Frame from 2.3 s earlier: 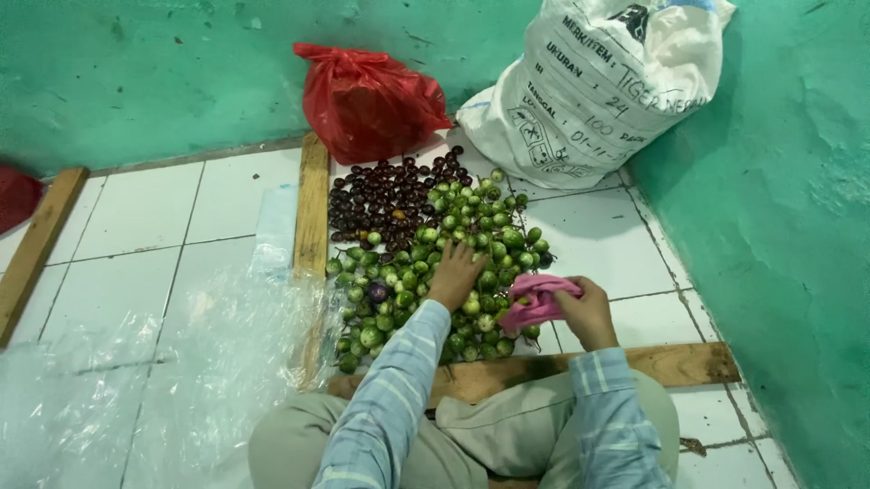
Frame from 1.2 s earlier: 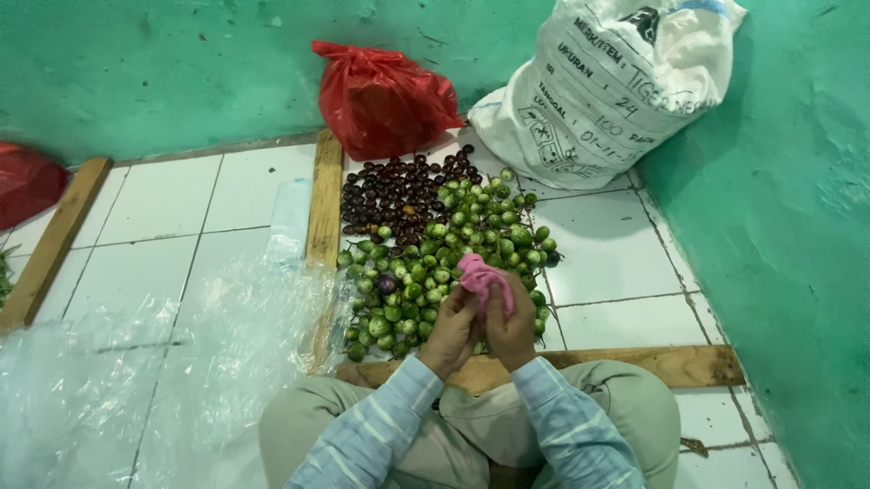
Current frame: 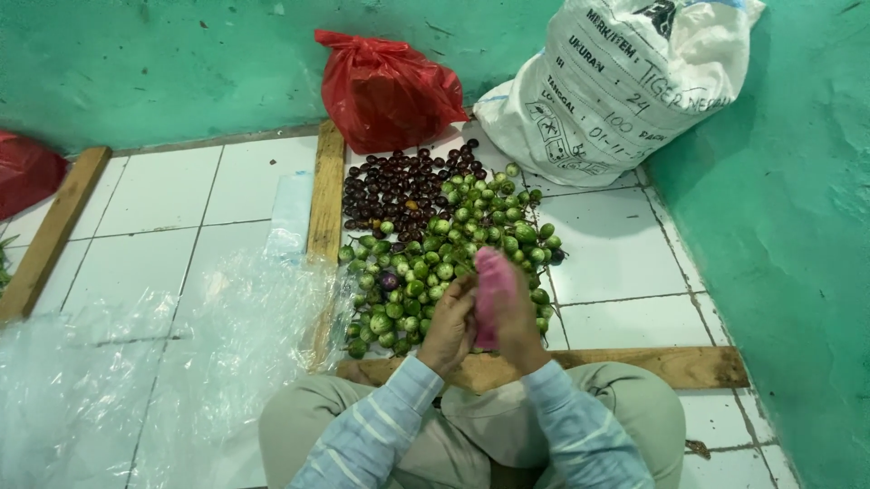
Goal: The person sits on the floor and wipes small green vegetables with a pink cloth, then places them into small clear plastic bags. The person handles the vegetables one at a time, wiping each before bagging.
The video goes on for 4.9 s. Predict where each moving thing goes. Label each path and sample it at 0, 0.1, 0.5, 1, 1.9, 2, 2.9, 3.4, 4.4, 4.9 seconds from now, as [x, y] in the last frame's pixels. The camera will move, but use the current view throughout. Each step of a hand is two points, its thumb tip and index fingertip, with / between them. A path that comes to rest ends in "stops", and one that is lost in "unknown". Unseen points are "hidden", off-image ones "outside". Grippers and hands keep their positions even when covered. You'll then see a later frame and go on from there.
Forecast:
pink cloth: [492, 288] [489, 285] [509, 287] [529, 282] [475, 285] [479, 283] [498, 294] [497, 302] [511, 288] [492, 291]
large green round eggplant: hidden hidden [493, 289] [486, 293] hidden hidden [483, 294] [484, 295] [486, 295] [468, 321]
left hand: [478, 288]/[479, 273] [478, 294]/[480, 277] [484, 296]/[486, 280] [473, 284]/[478, 285] [460, 280]/[469, 285] [470, 288]/[476, 290] [486, 297]/[485, 270] [494, 296]/[491, 294] [471, 289]/[486, 281] [478, 288]/[477, 281]
right hand: [489, 291]/[488, 275] [480, 295]/[486, 266] [523, 276]/[504, 291] [560, 264]/[532, 284] [464, 302]/[477, 269] [471, 301]/[479, 273] [510, 285]/[495, 280] [495, 285]/[485, 292] [534, 267]/[517, 285] [482, 296]/[485, 294]

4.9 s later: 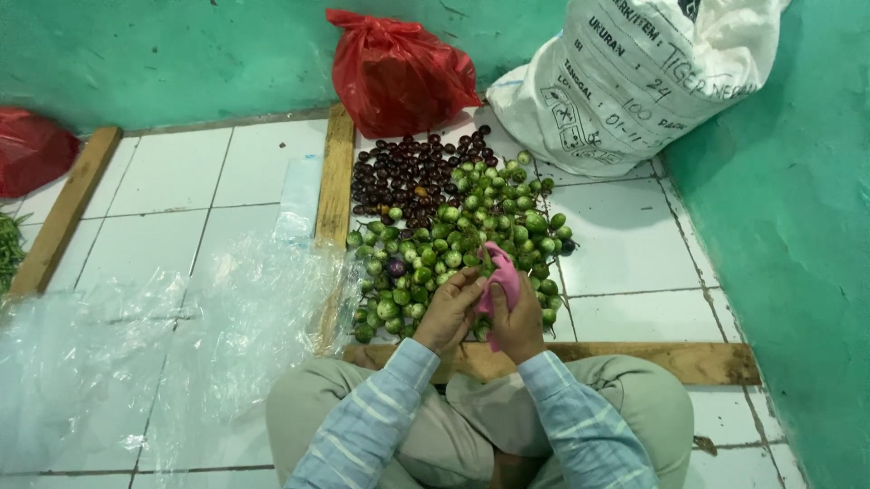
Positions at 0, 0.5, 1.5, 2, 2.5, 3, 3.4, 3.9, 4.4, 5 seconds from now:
pink cloth: [500, 281] [539, 273] [563, 276] [577, 282] [572, 279] [565, 277] [561, 274] [485, 289] [520, 266] [526, 275]
large green round eggplant: [476, 311] [460, 332] [476, 360] stops
small green round eggplant: hidden hidden hidden hidden hidden hidden [479, 240] [478, 249] [477, 261] [461, 262]
left hand: [486, 278]/[486, 270] [465, 331]/[455, 321] [482, 356]/[461, 353] [489, 317]/[492, 294] [465, 280]/[453, 262] [473, 269]/[462, 255] [483, 247]/[481, 233] [480, 305]/[477, 247] [469, 263]/[475, 245] [453, 259]/[465, 249]
right hand: [490, 286]/[494, 283] [558, 261]/[542, 280] [601, 255]/[568, 251] [639, 270]/[606, 274] [628, 265]/[599, 264] [621, 263]/[588, 258] [613, 261]/[579, 254] [471, 288]/[477, 281] [513, 266]/[496, 260] [542, 253]/[524, 252]

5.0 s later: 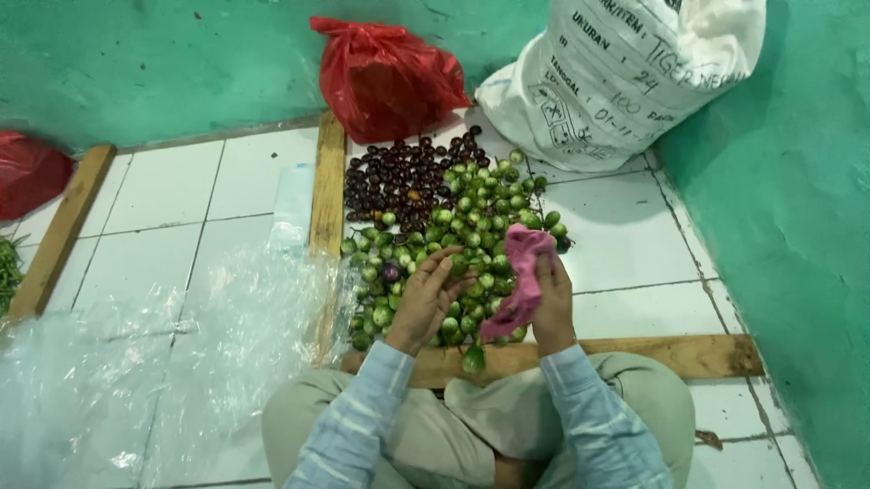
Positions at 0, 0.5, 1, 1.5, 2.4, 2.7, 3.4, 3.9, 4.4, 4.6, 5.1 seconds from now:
pink cloth: [522, 276] [485, 290] [513, 285] [489, 288] [515, 283] [481, 294] [484, 294] [510, 290] [519, 288] stops
small green round eggplant: [458, 265] [475, 270] [473, 279] [477, 278] [479, 294] [472, 298] [458, 306] [449, 311] [451, 335] [451, 345] [452, 368]
left hand: [449, 262]/[462, 251] [475, 274]/[486, 279] [466, 274]/[478, 270] [483, 283]/[485, 285] [482, 305]/[469, 271] [477, 293]/[484, 289] [476, 288]/[479, 273] [461, 317]/[447, 305] [449, 357]/[444, 369] [453, 353]/[444, 366] [435, 320]/[421, 315]
right hand: [537, 252]/[520, 252] [486, 290]/[486, 261] [539, 268]/[512, 273] [486, 293]/[486, 301] [524, 268]/[512, 264] [478, 292]/[478, 287] [480, 292]/[476, 283] [514, 269]/[505, 280] [526, 269]/[517, 280] stops

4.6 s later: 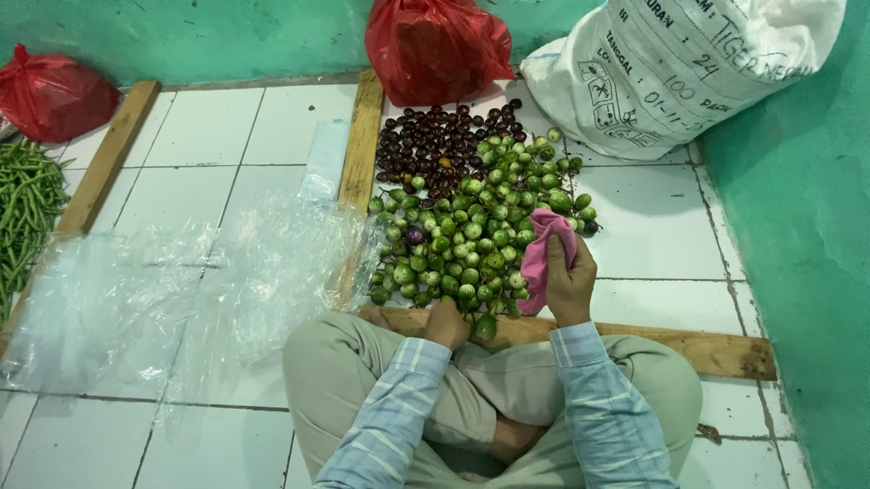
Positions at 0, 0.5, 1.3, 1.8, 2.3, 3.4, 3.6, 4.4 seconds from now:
pink cloth: [545, 254] [546, 252] [563, 254] [540, 249] [509, 246] [521, 245] [493, 257] [519, 263]
small green round eggplant: [467, 304] [465, 327] stops
left hand: [466, 316]/[456, 327] [452, 281]/[440, 275] [455, 268]/[441, 267] [490, 251]/[489, 241] [507, 258]/[508, 246] [482, 244]/[488, 234] [490, 248]/[493, 237] [523, 260]/[519, 254]
right hand: [554, 234]/[543, 246] [554, 234]/[544, 240] [607, 225]/[576, 222] [567, 238]/[540, 239] [501, 234]/[500, 238] [539, 233]/[514, 258] [496, 252]/[493, 237] [517, 240]/[509, 256]

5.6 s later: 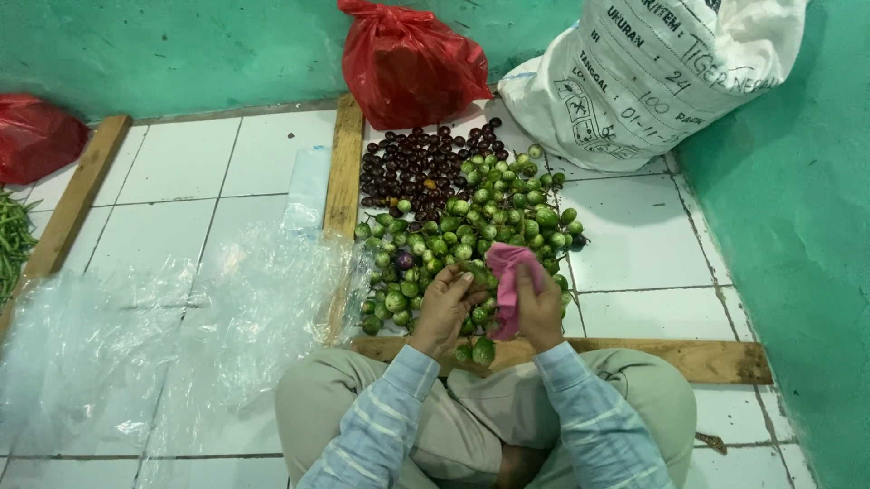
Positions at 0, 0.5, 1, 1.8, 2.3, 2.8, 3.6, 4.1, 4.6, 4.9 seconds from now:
pink cloth: [511, 280] [490, 292] [507, 285] [500, 291] [526, 288] [536, 317] [516, 342] stops
small green round eggplant: [477, 273] [478, 276] [479, 278] [477, 289] [482, 303] [441, 315] [448, 325] [331, 282] [317, 277] [339, 254]
small clear plastic bag: hidden hidden hidden hidden hidden hidden hidden [274, 277] [274, 270] [293, 267]
left hand: [471, 273]/[474, 268] [481, 278]/[480, 273] [473, 273]/[478, 277] [480, 278]/[484, 294] [480, 291]/[487, 294] [453, 322]/[439, 316] [452, 333]/[452, 333] [291, 285]/[258, 265] [285, 277]/[266, 260] [306, 275]/[269, 242]
right hand: [517, 266]/[506, 286] [485, 287]/[484, 288] [509, 269]/[499, 290] [488, 290]/[489, 286] [529, 264]/[522, 283] [534, 303]/[543, 293] [448, 322]/[447, 313] [325, 281]/[329, 274] [311, 275]/[317, 281] [349, 248]/[345, 255]

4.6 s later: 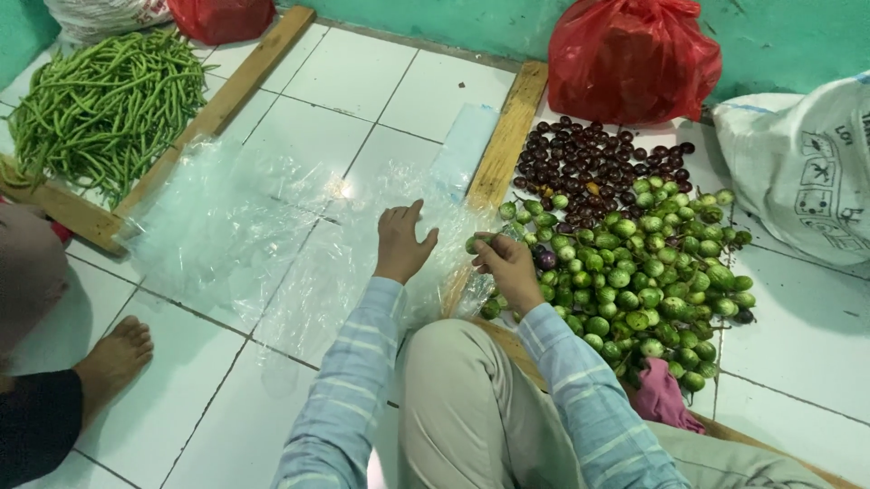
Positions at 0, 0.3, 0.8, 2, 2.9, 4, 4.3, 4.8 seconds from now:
large green round eggplant: [607, 392] [607, 392] [607, 392] [607, 392] [607, 392] [599, 389] [611, 402] [662, 313]
small green round eggplant: [477, 244] [528, 236] [717, 286] hidden hidden hidden hidden hidden
small clear plastic bag: [426, 217] [479, 232] [655, 283] [644, 295] [641, 305] [646, 314] [645, 308] [649, 314]
left hand: [434, 229]/[420, 204] [485, 244]/[469, 198] [665, 302]/[662, 249] [633, 281]/[640, 284] [638, 299]/[645, 301] [631, 291]/[640, 291] [629, 284]/[636, 284] [637, 291]/[644, 294]
right hand: [474, 241]/[473, 247] [541, 234]/[534, 240] [700, 273]/[690, 297] [645, 300]/[658, 288] [639, 309]/[645, 319] [596, 374]/[611, 398] [617, 390]/[621, 392] [648, 319]/[664, 296]

